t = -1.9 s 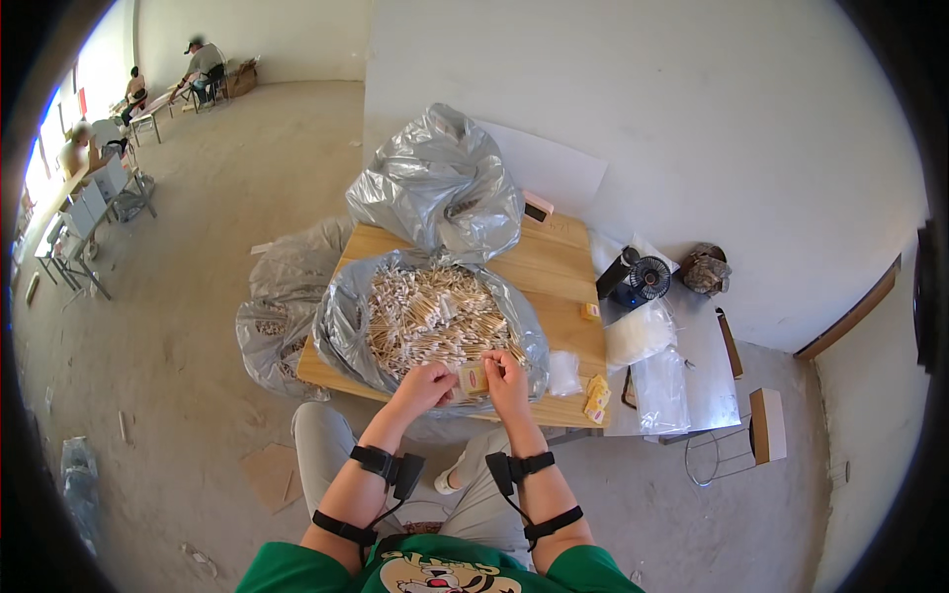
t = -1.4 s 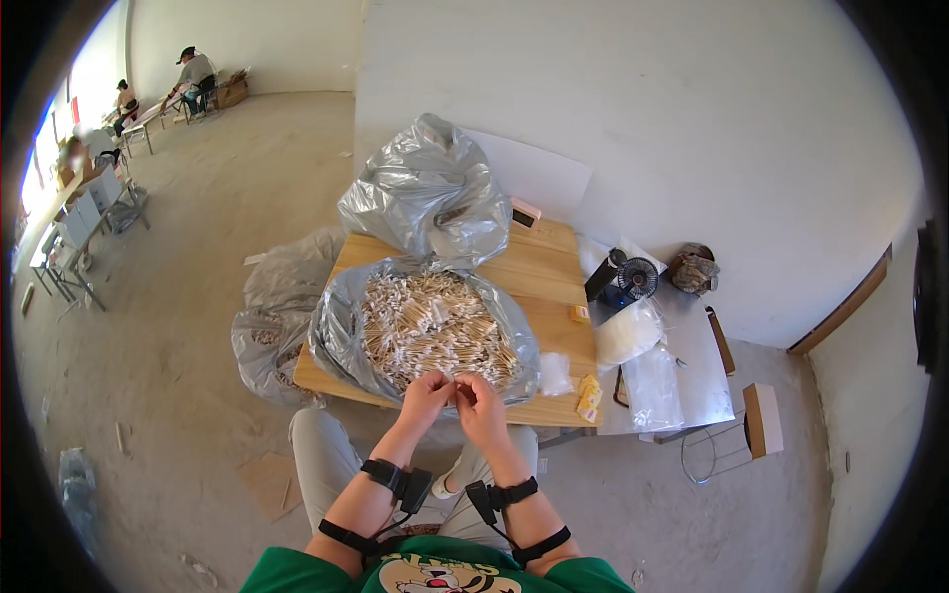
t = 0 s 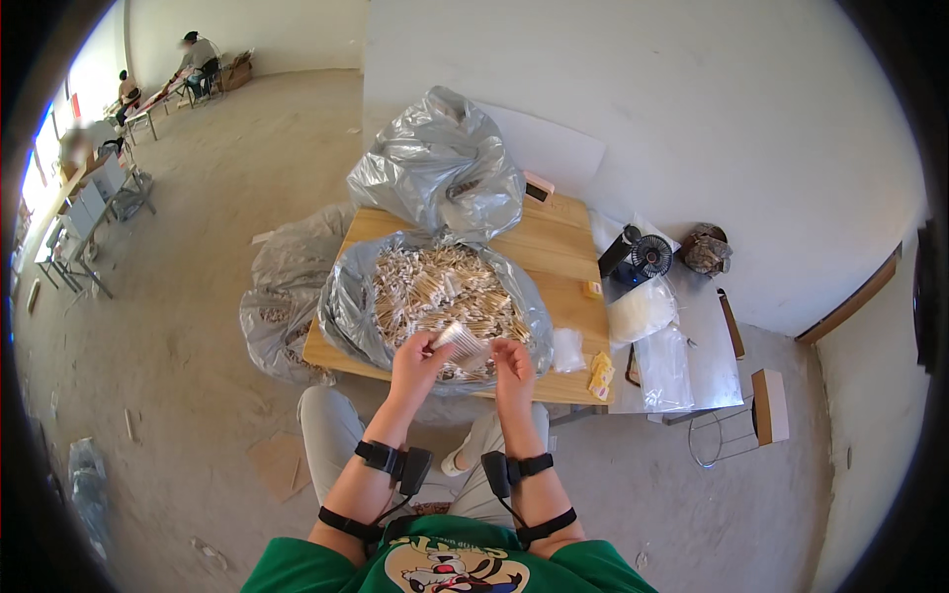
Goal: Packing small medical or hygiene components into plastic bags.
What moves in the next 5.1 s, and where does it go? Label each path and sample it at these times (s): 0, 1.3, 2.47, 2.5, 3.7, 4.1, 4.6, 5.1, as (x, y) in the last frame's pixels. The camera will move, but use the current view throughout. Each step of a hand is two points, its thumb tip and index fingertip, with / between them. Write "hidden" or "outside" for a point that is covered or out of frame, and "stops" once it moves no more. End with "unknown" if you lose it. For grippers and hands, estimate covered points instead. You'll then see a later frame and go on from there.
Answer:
small clear bag of cotton swabs: (463, 347) (462, 360) (443, 335) (438, 331) (418, 346) (445, 357) (502, 383) hidden
left hand: (451, 348)/(444, 342) (445, 335)/(435, 350) (413, 311)/(406, 327) (409, 309)/(403, 325) (395, 320)/(393, 338) (423, 327)/(418, 347) (496, 367)/(487, 375) (420, 330)/(406, 296)
right hand: (494, 353)/(493, 344) (486, 343)/(480, 350) (490, 322)/(487, 333) (491, 320)/(489, 331) (574, 381)/(574, 376) (593, 389)/(591, 389) (514, 396)/(517, 385) (573, 356)/(585, 353)

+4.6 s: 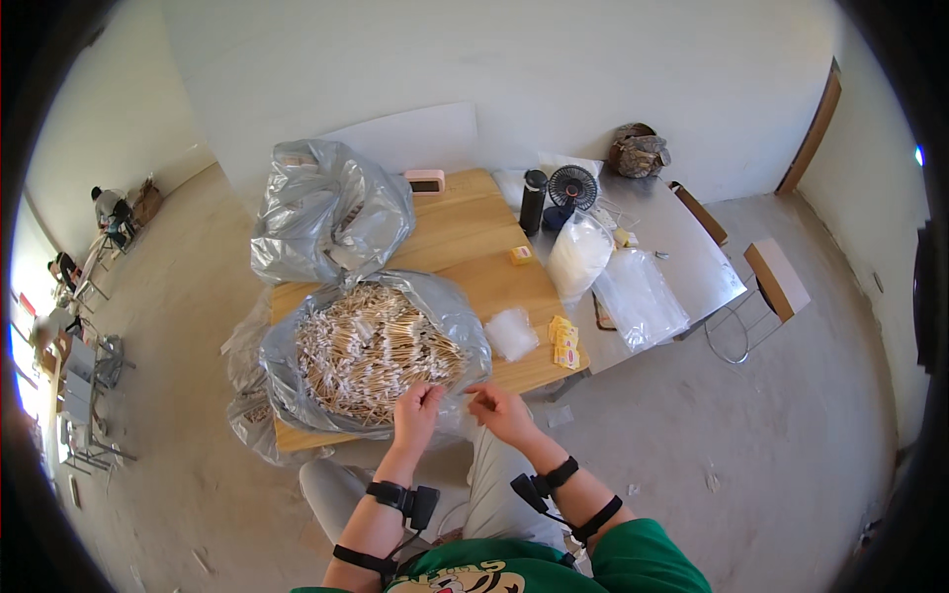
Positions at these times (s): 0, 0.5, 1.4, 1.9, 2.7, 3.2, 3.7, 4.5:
left hand: (438, 388)/(435, 399) (366, 377)/(341, 351) (376, 371)/(353, 351) unknown
right hand: (471, 408)/(470, 396) (530, 333)/(542, 324) (513, 347)/(503, 321) (519, 352)/(515, 319) (514, 347)/(512, 318) (503, 338)/(514, 317) (513, 336)/(523, 320) (407, 327)/(408, 320)

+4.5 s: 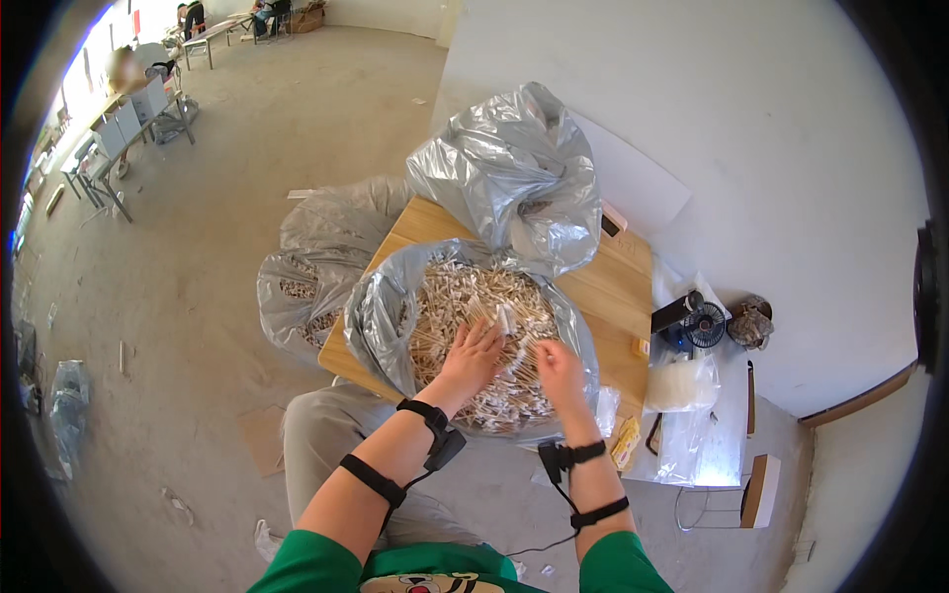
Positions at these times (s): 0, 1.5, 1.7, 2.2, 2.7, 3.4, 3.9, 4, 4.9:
small clear bag of cotton swabs: (519, 356) (520, 377) (521, 378) (528, 361) (516, 353) (516, 346) (518, 339) (519, 341) (521, 355)
left hand: (500, 370)/(504, 337) (522, 381)/(515, 384) (520, 381)/(512, 384) (520, 366)/(508, 365) (510, 341)/(495, 338) (520, 330)/(510, 329) (509, 317)/(502, 324) (508, 318)/(500, 329) (510, 331)/(502, 333)
right hand: (544, 351)/(547, 344) (526, 386)/(531, 375) (529, 383)/(533, 372) (541, 354)/(542, 346) (540, 345)/(541, 338) (532, 318)/(533, 319) (542, 337)/(532, 342) stops

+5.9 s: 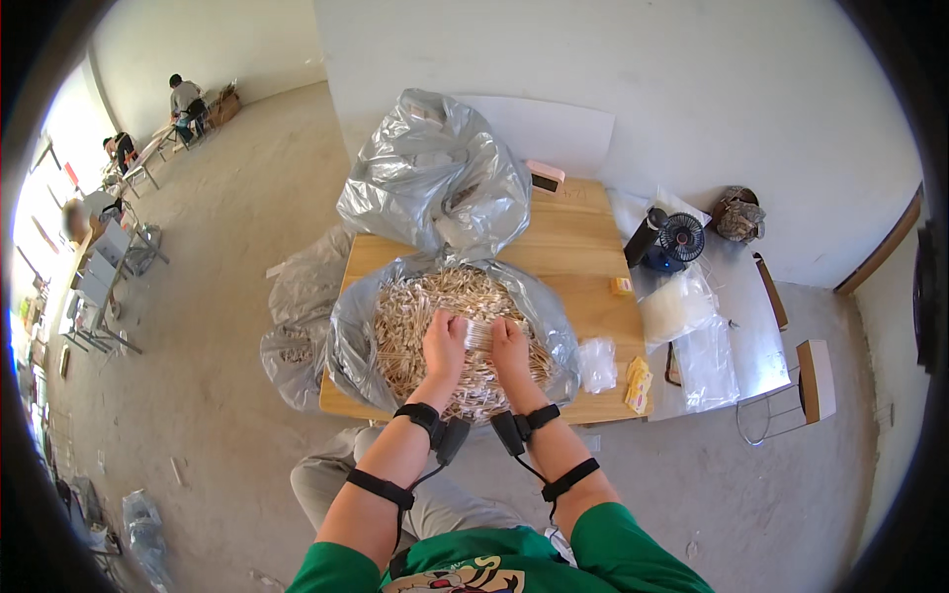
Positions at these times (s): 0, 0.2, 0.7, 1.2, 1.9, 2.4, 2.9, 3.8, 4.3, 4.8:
small clear bag of cotton swabs: (479, 335) (484, 331) (443, 314) (430, 326) (501, 357) (560, 394) hidden hidden hidden hidden
stack of small clear bags: (596, 365) (596, 365) (596, 365) (596, 365) (596, 365) (596, 365) (590, 361) (595, 384) (594, 386) (587, 388)
left hand: (461, 315)/(454, 320) (462, 312)/(455, 317) (416, 301)/(410, 307) (399, 315)/(395, 322) (471, 339)/(471, 345) (557, 379)/(554, 379) (568, 384)/(569, 383) (583, 395)/(587, 353) (592, 388)/(581, 370) (575, 362)/(574, 367)
right hand: (500, 318)/(496, 332) (504, 314)/(501, 327) (505, 298)/(509, 303) (505, 300)/(505, 296) (637, 400)/(637, 397) (586, 399)/(586, 393) (592, 370)/(617, 364) (599, 395)/(613, 381) (588, 395)/(615, 379) (583, 397)/(602, 385)

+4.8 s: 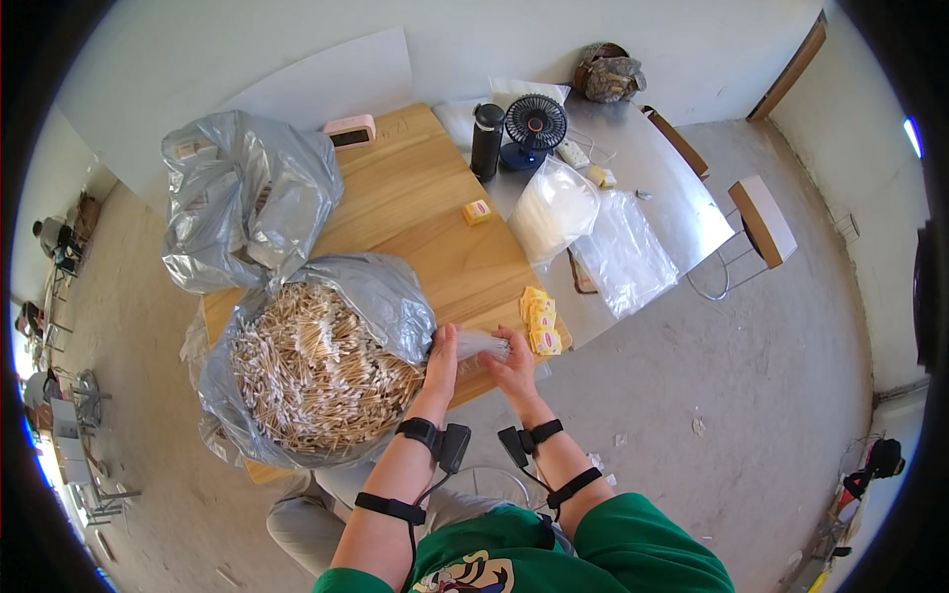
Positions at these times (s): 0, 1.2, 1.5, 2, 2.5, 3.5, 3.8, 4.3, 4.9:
stack of small clear bags: (480, 347) (476, 352) (478, 353) (506, 345) (502, 331) (575, 179) (581, 184) (566, 180) hidden
left hand: (452, 327)/(460, 327) (466, 363)/(452, 334) (469, 352)/(456, 339) (490, 340)/(475, 340) (484, 332)/(469, 331) (489, 396)/(475, 355) unknown
right hand: (484, 355)/(500, 333) (483, 359)/(498, 337) (485, 364)/(497, 349) (515, 356)/(521, 334) (522, 340)/(513, 322) (581, 179)/(588, 156) (600, 178)/(604, 158) (574, 186)/(582, 165) (573, 183)/(578, 163)

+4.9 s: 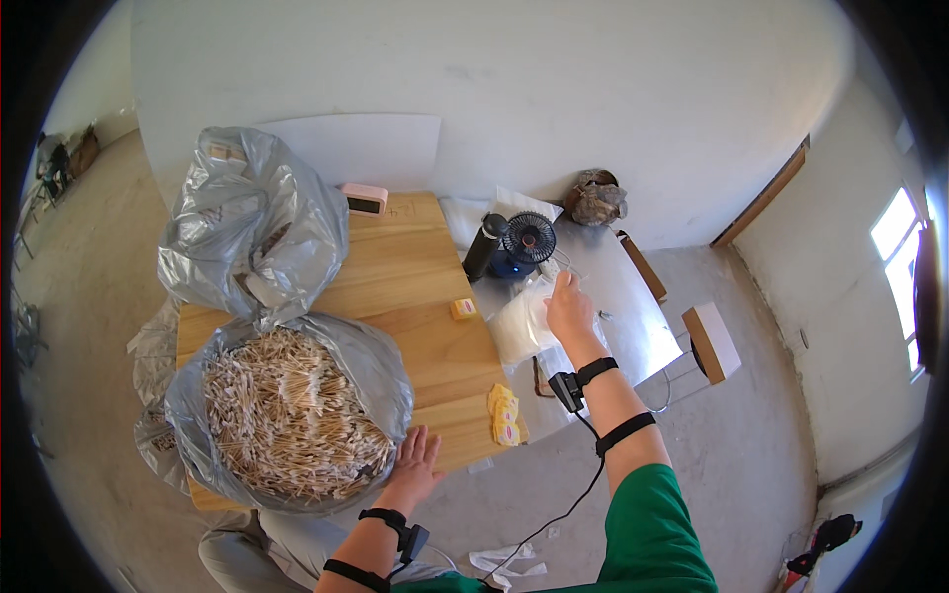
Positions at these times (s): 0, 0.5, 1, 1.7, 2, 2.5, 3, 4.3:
right hand: (554, 300)/(562, 283) (550, 320)/(541, 298) (538, 322)/(545, 294) (554, 330)/(537, 306) (551, 335)/(529, 308) (540, 338)/(520, 314) (532, 338)/(516, 317) (532, 328)/(539, 332)

